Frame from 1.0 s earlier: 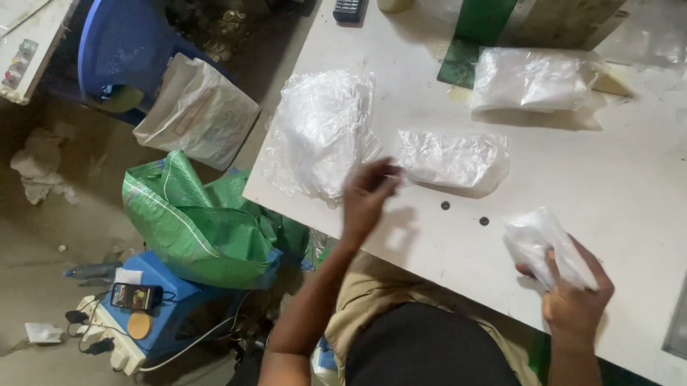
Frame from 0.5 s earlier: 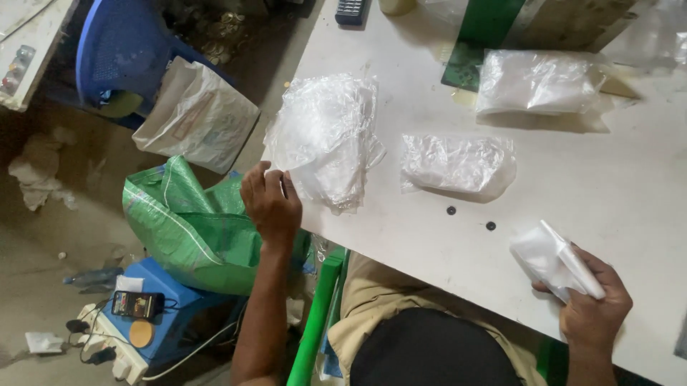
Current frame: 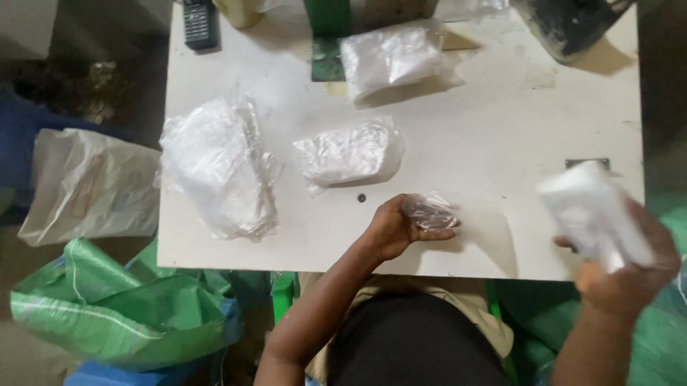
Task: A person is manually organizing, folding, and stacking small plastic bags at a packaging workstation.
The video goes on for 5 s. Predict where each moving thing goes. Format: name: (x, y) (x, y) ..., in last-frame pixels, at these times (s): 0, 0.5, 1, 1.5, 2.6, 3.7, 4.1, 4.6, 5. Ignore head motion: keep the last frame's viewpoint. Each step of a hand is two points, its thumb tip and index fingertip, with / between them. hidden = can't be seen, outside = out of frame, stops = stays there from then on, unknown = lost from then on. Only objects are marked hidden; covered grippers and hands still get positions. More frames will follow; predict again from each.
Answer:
folded bundle of white plastic bags: (594, 214) (477, 228) (471, 219) (459, 185) (443, 199) (425, 229) (429, 254) (425, 270) (378, 208)
small clear plastic bag: (432, 212) (459, 200) (476, 213) (453, 168) (447, 199) (425, 224) (429, 254) (425, 270) (378, 208)
left hand: (419, 201)/(439, 205) (425, 190)/(421, 192) (432, 205)/(435, 204) (469, 201)/(470, 198) (426, 221)/(429, 188) (396, 209)/(398, 200) (420, 228)/(417, 212) (419, 245)/(413, 248) (374, 221)/(370, 217)
right hand: (588, 244)/(613, 205) (501, 239)/(483, 206) (479, 227)/(475, 211) (466, 209)/(467, 193) (505, 169)/(521, 128) (456, 224)/(460, 206) (442, 226)/(430, 208) (437, 245)/(435, 250) outside

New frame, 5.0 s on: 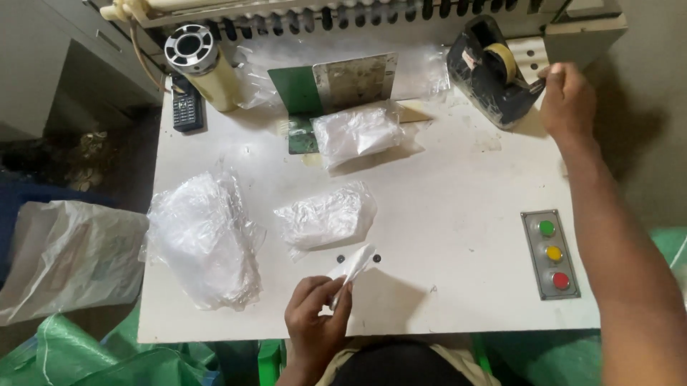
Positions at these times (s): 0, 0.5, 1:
folded bundle of white plastic bags: (352, 270) (383, 270) (417, 268)
small clear plastic bag: (352, 270) (383, 270) (417, 268)
left hand: (350, 283)/(345, 280) (378, 278)/(375, 273) (413, 274)/(412, 274)
right hand: (554, 67)/(538, 78) (527, 125)/(530, 132) (413, 263)/(427, 270)

